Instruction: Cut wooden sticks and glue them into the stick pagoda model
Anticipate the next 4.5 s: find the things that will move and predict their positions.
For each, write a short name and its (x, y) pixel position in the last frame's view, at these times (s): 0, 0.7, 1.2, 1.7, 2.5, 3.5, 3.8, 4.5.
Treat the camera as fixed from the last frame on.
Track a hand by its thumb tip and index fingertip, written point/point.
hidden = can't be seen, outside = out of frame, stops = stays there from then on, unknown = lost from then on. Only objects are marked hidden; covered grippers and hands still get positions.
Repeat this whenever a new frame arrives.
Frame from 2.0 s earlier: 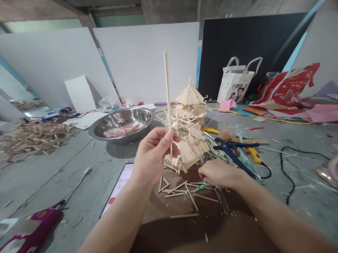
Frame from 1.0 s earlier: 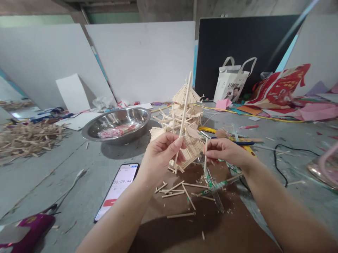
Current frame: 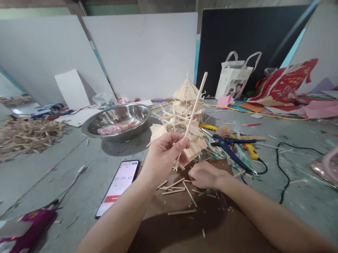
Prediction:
long wooden stick: (191, 121) (209, 141) (209, 144) (209, 145) (209, 143) (202, 127) (190, 118) (188, 114)
short wooden stick: (189, 181) (227, 128) (223, 131) (221, 132) (222, 132) (203, 193) stops
blue-handled cutters: (228, 146) (228, 146) (228, 146) (228, 146) (228, 146) (228, 146) (233, 133) (242, 111)
left hand: (187, 141)/(186, 145) (207, 154)/(203, 159) (207, 155)/(203, 160) (207, 155)/(204, 161) (206, 154)/(202, 163) (195, 144)/(196, 149) (187, 139)/(187, 142) (184, 138)/(183, 145)
right hand: (196, 181)/(195, 182) (222, 126)/(220, 129) (222, 126)/(220, 128) (220, 127)/(219, 129) (220, 126)/(220, 129) (201, 177)/(200, 176) unknown

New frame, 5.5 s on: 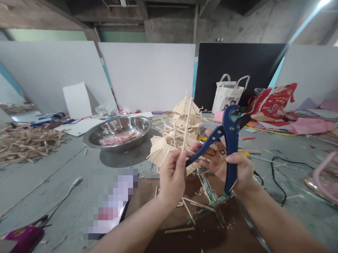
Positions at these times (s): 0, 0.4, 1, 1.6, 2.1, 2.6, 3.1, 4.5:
long wooden stick: (186, 129) (188, 125) (198, 134) (198, 137) stops
blue-handled cutters: (228, 134) (222, 135) (196, 154) stops
left hand: (184, 155)/(187, 156) (181, 151)/(181, 156) (187, 155)/(185, 164) (187, 154)/(184, 164) (183, 154)/(185, 161) (188, 154)/(187, 164) (185, 154)/(186, 159) (187, 154)/(187, 163)
right hand: (224, 155)/(204, 145) (216, 155)/(211, 143) (207, 168)/(198, 148) (208, 169)/(198, 152) (204, 169)/(198, 157) (205, 170)/(197, 155) (203, 168)/(197, 155) (205, 171)/(199, 159)

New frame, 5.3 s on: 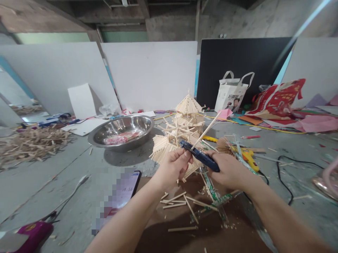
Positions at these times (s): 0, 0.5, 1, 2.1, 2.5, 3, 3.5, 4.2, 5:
long wooden stick: (201, 137) (196, 126) (203, 135) (267, 145) (231, 144) (195, 159) (173, 118) stops
blue-handled cutters: (200, 155) (205, 157) (219, 146) (229, 155) stops
left hand: (190, 152)/(190, 162) (183, 150)/(183, 162) (189, 153)/(191, 162) (213, 178)/(209, 191) (217, 183)/(223, 166) (200, 162)/(202, 160) (173, 107)/(173, 115) (177, 111)/(176, 114) (178, 116)/(176, 120)
right hand: (209, 169)/(201, 157) (216, 173)/(199, 151) (224, 156)/(225, 145) (250, 150)/(241, 154) (224, 146)/(220, 156) (201, 163)/(197, 170) (202, 164)/(197, 162) stops

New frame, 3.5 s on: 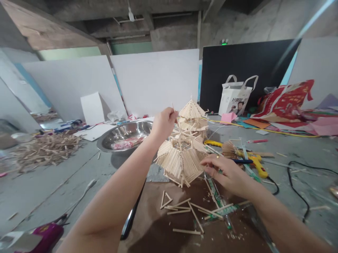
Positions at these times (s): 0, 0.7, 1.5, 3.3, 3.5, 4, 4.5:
long wooden stick: (177, 123) (179, 121) (179, 123) (175, 114) (175, 110) (202, 121) (215, 123)
yellow hot glue gun: (257, 164) (257, 164) (257, 164) (255, 151) (263, 136) (249, 131) (241, 132)
left hand: (176, 113)/(176, 120) (180, 116)/(180, 119) (181, 121)/(180, 125) (177, 113)/(177, 116) (178, 110)/(177, 113) (209, 125)/(207, 128) (221, 129)/(219, 133)
right hand: (206, 169)/(201, 166) (204, 172)/(200, 170) (205, 171)/(202, 169) (255, 154)/(257, 157) (258, 147)/(264, 144) (249, 139)/(253, 133) (241, 140)/(239, 136)

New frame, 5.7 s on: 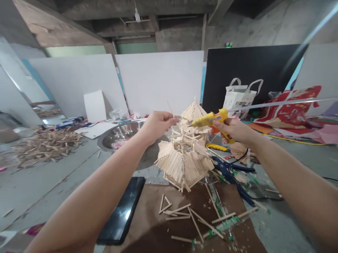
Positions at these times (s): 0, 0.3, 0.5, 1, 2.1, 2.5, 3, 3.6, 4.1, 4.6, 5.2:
long wooden stick: (174, 118) (178, 120) (178, 122) (178, 122) (179, 123) (180, 123) stops
yellow hot glue gun: (212, 119) (204, 121) (202, 122) (201, 123) (202, 123) (201, 123) (201, 124) (201, 124) (201, 127) (203, 124) (204, 125)
right hand: (213, 123)/(214, 130) (207, 121)/(209, 132) (205, 122)/(208, 134) (203, 124)/(210, 136) (204, 124)/(212, 134) (203, 125)/(212, 135) (202, 125)/(210, 136) (204, 128)/(211, 138) (202, 135)/(207, 139) (205, 129)/(211, 138) (207, 126)/(211, 136)

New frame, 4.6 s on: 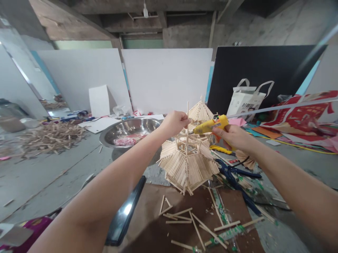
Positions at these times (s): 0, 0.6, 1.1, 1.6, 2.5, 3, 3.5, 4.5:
yellow hot glue gun: (213, 125) (215, 126) (217, 125) (218, 128) (244, 127) (256, 153) (259, 159) (264, 166)
right hand: (212, 130)/(218, 141) (216, 127)/(219, 138) (217, 131)/(222, 143) (217, 132)/(221, 144) (248, 125)/(236, 135) (250, 150)/(250, 155) (256, 155)/(260, 163) (199, 170)/(194, 151)

